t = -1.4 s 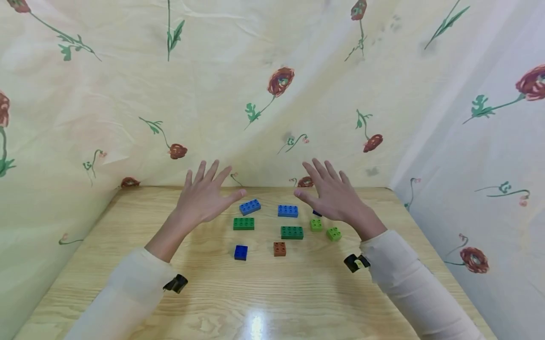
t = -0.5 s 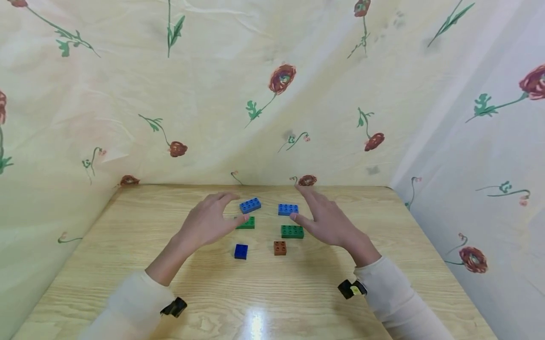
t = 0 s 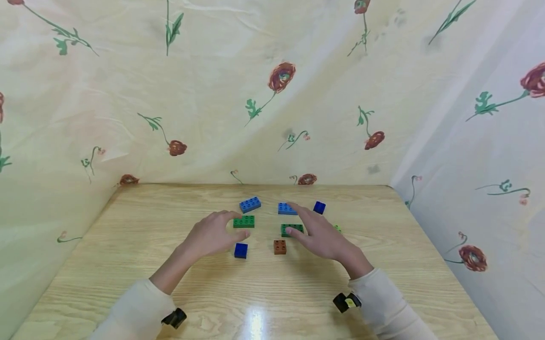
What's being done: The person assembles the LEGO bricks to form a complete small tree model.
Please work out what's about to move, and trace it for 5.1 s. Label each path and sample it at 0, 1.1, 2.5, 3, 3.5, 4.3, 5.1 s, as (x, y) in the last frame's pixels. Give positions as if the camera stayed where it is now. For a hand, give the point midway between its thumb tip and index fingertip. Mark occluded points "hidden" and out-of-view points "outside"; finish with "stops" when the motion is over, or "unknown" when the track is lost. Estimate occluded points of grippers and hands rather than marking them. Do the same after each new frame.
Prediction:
dark blue square brick: (241, 250) (241, 250) (251, 247) (255, 247) (257, 250) stops
brown square brick: (279, 246) (279, 246) (277, 245) (271, 243) (262, 242) (258, 243) (258, 243)
left hand: (254, 224) (248, 252) (257, 248) (261, 249) (264, 249) (265, 248) (264, 243)
right hand: (296, 216) (291, 250) (288, 247) (283, 246) (275, 245) (270, 246) (270, 245)

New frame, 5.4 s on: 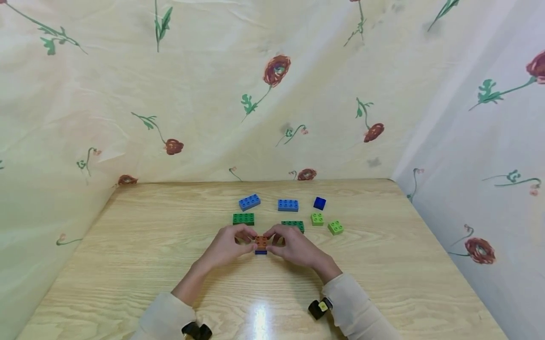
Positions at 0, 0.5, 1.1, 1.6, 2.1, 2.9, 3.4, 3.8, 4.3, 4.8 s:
right hand: (273, 244) (275, 248) (275, 246) (285, 240) (311, 226) (346, 216) (350, 226) (349, 225) (348, 226) (345, 223)

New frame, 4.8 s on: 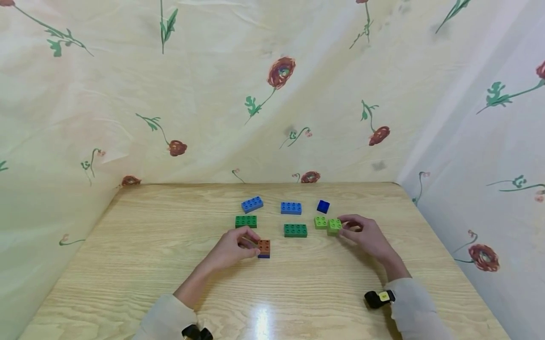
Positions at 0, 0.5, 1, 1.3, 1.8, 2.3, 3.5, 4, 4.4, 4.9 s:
lime green square brick: (335, 226) (320, 225) (303, 228) (290, 233) (273, 240) (265, 243) stops
right hand: (348, 225) (332, 226) (316, 229) (303, 235) (285, 242) (277, 244) stops

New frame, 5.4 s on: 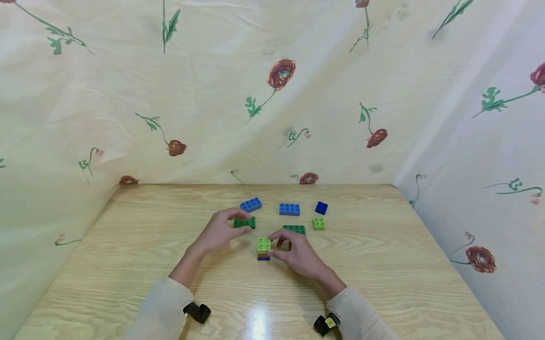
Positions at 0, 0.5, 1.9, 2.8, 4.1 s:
green rectangular brick: (244, 223) (245, 223) (241, 222) (248, 239) (252, 241)
left hand: (260, 224) (258, 221) (254, 222) (262, 239) (266, 243)

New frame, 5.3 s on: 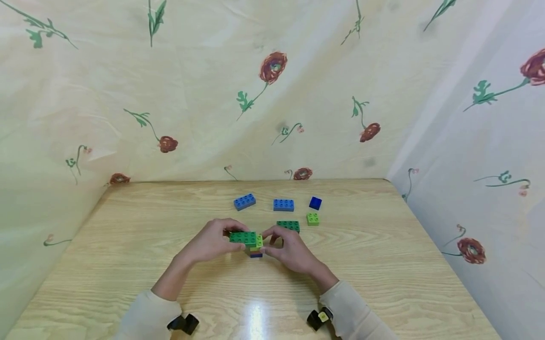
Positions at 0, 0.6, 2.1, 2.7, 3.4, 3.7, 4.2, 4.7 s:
green rectangular brick: (289, 226) hidden (285, 226) (273, 230) (269, 235) stops
right hand: (269, 245) (278, 233) (294, 227) (283, 231) (276, 237) stops

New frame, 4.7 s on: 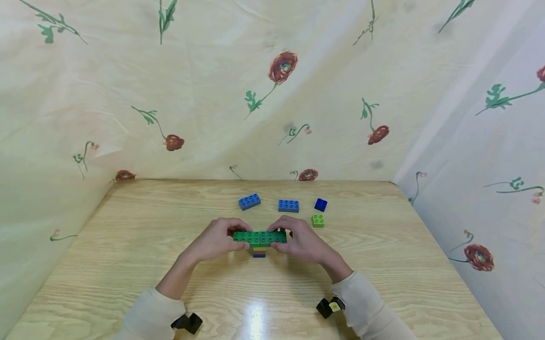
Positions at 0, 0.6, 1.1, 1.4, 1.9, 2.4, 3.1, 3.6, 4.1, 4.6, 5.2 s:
light blue rectangular brick: (288, 205) (288, 205) (288, 205) (288, 205) (288, 205) (288, 206) (288, 206) (285, 203) (277, 206) (261, 220) (251, 234)
left hand: (260, 239) (255, 239) (247, 238) stops
right hand: (278, 239) (278, 240) (277, 239) (284, 229) (300, 207) (304, 201) (302, 204) (300, 204) (293, 208) (276, 221) (267, 234)

